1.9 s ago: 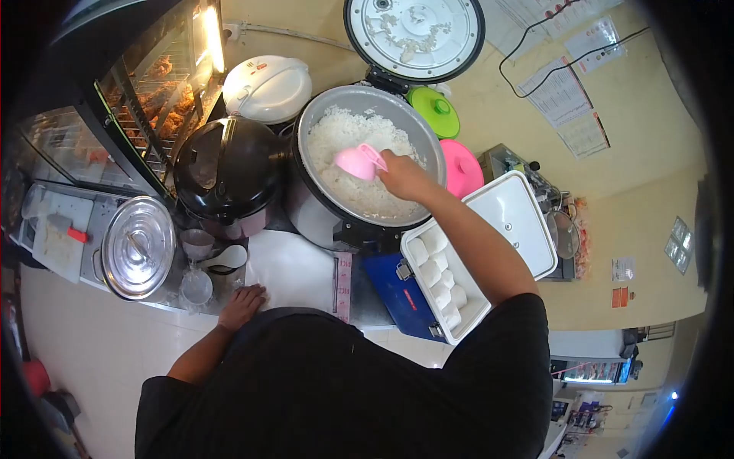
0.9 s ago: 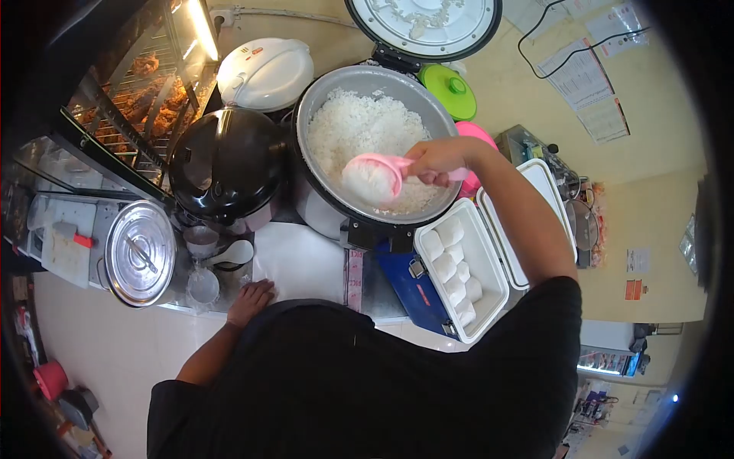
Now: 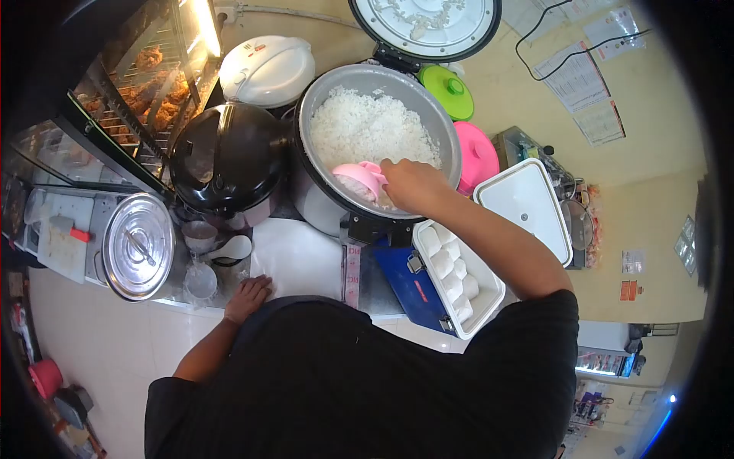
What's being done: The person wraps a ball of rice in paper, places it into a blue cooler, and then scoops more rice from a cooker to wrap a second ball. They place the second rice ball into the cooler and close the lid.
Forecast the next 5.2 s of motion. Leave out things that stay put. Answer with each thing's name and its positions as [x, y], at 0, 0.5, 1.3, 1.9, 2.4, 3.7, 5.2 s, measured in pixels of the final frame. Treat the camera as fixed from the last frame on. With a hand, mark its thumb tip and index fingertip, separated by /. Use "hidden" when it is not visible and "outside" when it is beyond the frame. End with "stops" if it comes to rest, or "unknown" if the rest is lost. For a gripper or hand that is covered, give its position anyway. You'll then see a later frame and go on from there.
pink plastic rice scoop: [361, 179] [376, 140] [355, 178] [393, 154] [295, 273] [362, 272] [362, 272]
rice ball in white paper wrapper: hidden hidden hidden hidden hidden [290, 276] [291, 298]
left hand: [265, 301]/[269, 289] [265, 301]/[269, 287] [264, 300]/[268, 289] [263, 299]/[271, 285] [269, 308]/[267, 292] [269, 291]/[264, 288] [256, 288]/[256, 295]
right hand: [395, 187]/[392, 177] [401, 151]/[402, 138] [384, 186]/[392, 185] [409, 184]/[406, 197] [317, 295]/[314, 268] [329, 315]/[337, 290] [329, 298]/[333, 306]

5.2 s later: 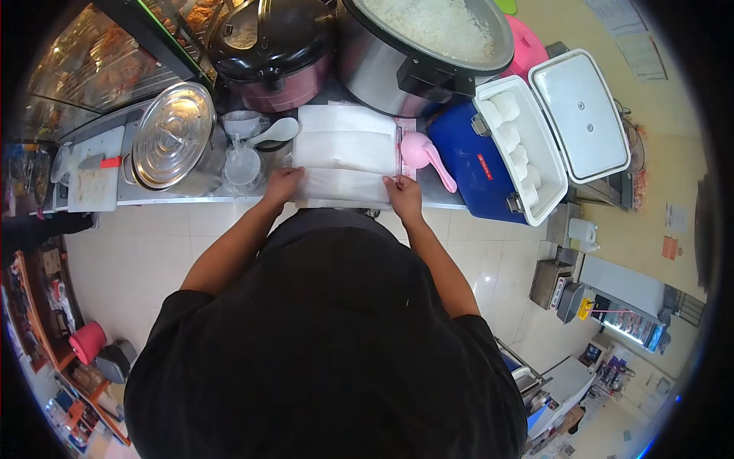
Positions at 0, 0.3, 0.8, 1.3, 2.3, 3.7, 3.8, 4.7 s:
rice ball in white paper wrapper: [343, 179] [343, 179] [343, 167] [347, 180] [360, 182] [342, 175] [343, 173] [341, 180]
left hand: [304, 170]/[304, 180] [298, 175]/[294, 175] [321, 151]/[334, 124] [298, 179]/[298, 173] [346, 203]/[347, 166] [327, 166]/[333, 152] [325, 170]/[329, 160] [316, 189]/[321, 180]
right hand: [384, 178]/[389, 189] [385, 179]/[393, 185] [373, 153]/[375, 137] [387, 187]/[393, 183] [397, 191]/[398, 186] [359, 174]/[359, 156] [361, 177]/[358, 163] [363, 194]/[359, 178]

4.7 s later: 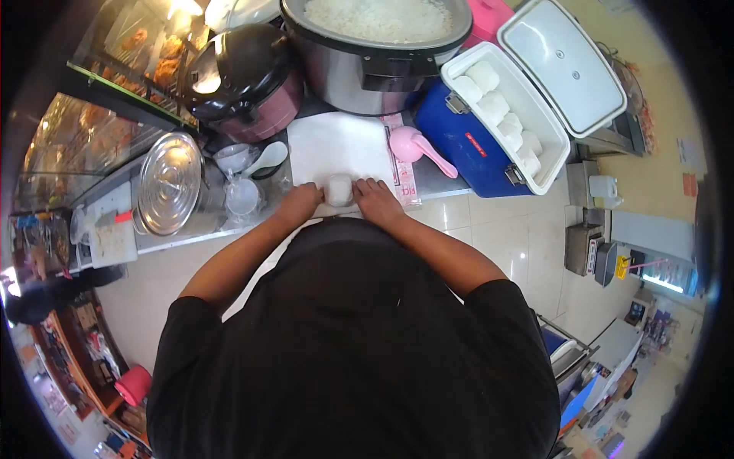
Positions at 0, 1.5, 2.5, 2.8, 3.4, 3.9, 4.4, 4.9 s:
pink plastic rice scoop: [409, 145] [409, 145] [407, 144] [393, 150] outside [373, 51] [396, 26] [393, 7]
rice ball in white paper wrapper: [338, 190] [523, 99] [504, 98] stops
left hand: [316, 204]/[319, 194] [352, 166]/[360, 141] [333, 193]/[332, 167] [331, 193]/[329, 166] stops
right hand: [361, 199]/[354, 185] [514, 112]/[522, 82] [435, 149]/[441, 123] [415, 163]/[416, 131] outside [378, 35]/[377, 25] [420, 2]/[397, 8] outside

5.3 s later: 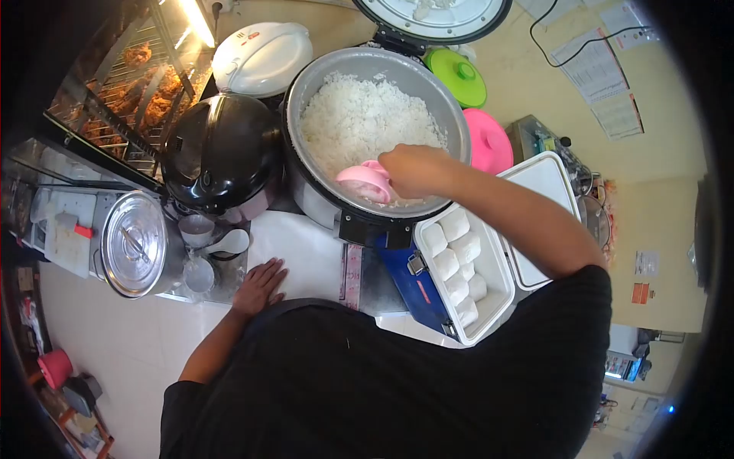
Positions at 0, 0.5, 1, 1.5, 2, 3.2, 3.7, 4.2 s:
pink plastic rice scoop: [366, 181] [367, 154] [349, 176] [383, 167] [344, 257] [289, 269] [360, 266] [369, 270]
right hand: [400, 184]/[395, 175] [403, 145]/[395, 122] [381, 186]/[379, 180] [420, 176]/[413, 175] [349, 290]/[343, 271] [285, 287]/[310, 266] [368, 283]/[376, 271] [319, 309]/[314, 296]

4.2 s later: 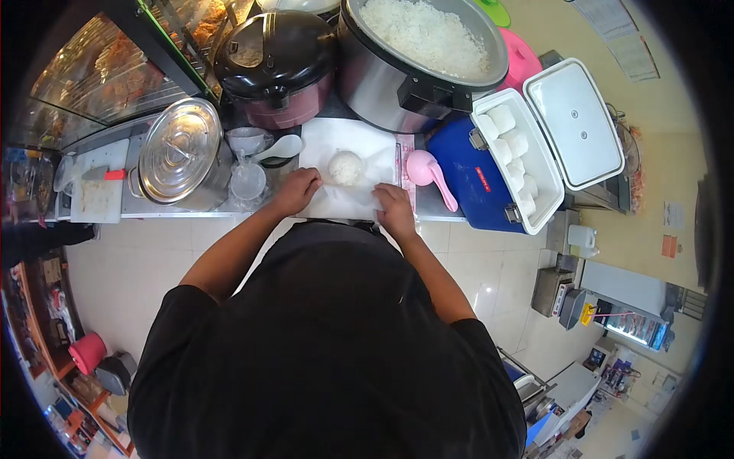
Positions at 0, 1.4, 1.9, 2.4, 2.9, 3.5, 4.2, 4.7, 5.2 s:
rice ball in white paper wrapper: [346, 169] [345, 198] [345, 189] [346, 186] [346, 188] [346, 200] [365, 204] [347, 204] [347, 195]
left hand: [322, 186]/[317, 184] [305, 190]/[298, 198] [315, 164]/[313, 152] [321, 176]/[329, 148] [313, 176]/[318, 164] [294, 168]/[300, 157] [343, 214]/[356, 186] [326, 225]/[336, 205] [328, 198]/[324, 191]
right hand: [378, 207]/[373, 191] [384, 195]/[393, 207] [376, 166]/[379, 149] [378, 164]/[379, 145] [385, 180]/[391, 170] [394, 212]/[390, 203] [402, 215]/[397, 205] [361, 225]/[363, 208] [366, 205]/[374, 200]

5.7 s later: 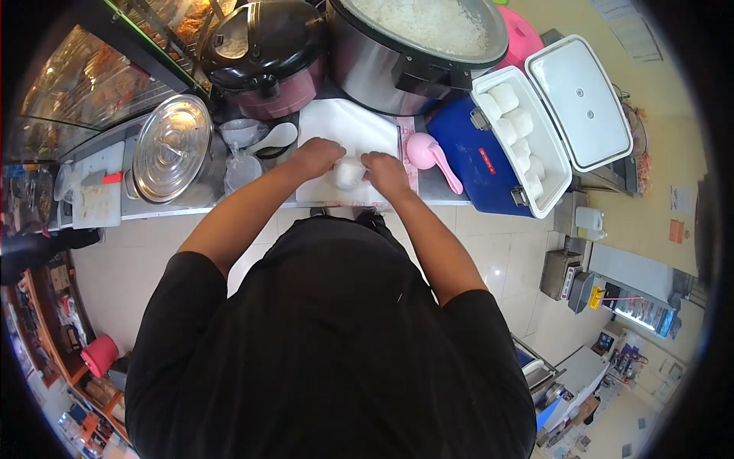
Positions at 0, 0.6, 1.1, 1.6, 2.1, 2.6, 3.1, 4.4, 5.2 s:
pink plastic rice scoop: [424, 151] [424, 151] [424, 151] [424, 151] [424, 151] [424, 151] [424, 151] outside [430, 44]
rice ball in white paper wrapper: [349, 172] [345, 180] [359, 166] [380, 190] [564, 146] [540, 149] [539, 146] [530, 139] [530, 139]
left hand: [330, 166]/[334, 160] [326, 183]/[326, 180] [345, 179]/[352, 159] [376, 205]/[395, 168] [337, 176]/[351, 148] [328, 188]/[339, 169] [329, 190]/[338, 170] [326, 186]/[332, 165] [327, 183]/[332, 163]
right hand: [366, 176]/[367, 166] [362, 199]/[363, 182] [353, 189]/[371, 159] [390, 168]/[366, 158] [537, 148]/[560, 134] [533, 143]/[544, 135] [532, 148]/[540, 131] outside [449, 35]/[434, 30]

